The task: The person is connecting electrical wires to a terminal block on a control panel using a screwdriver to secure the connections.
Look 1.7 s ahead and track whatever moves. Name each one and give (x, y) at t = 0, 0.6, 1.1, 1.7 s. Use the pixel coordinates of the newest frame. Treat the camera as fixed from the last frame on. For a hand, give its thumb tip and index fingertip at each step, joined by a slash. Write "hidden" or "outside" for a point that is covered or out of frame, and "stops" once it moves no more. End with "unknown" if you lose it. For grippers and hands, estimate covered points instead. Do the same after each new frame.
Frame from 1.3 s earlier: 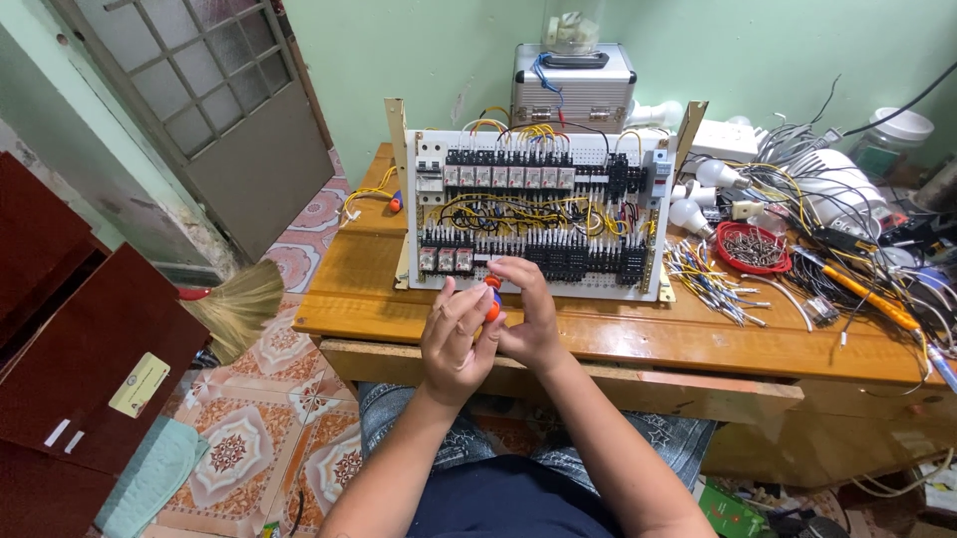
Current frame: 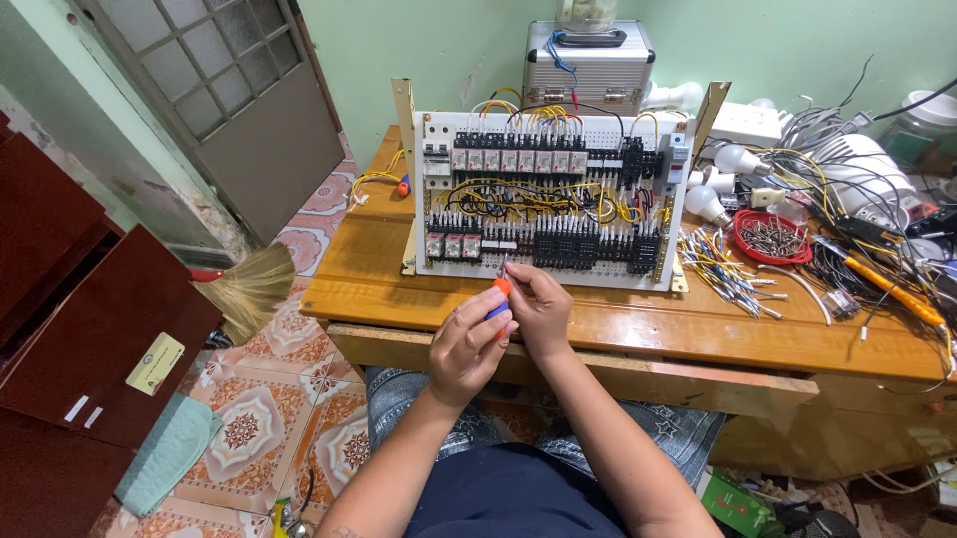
left hand: (516, 322)/(515, 312) (511, 313)/(500, 295) (507, 302)/(505, 252) (457, 284)/(425, 180)
right hand: (507, 277)/(506, 270) (506, 272)/(505, 265) (518, 259)/(503, 189) (488, 306)/(483, 268)

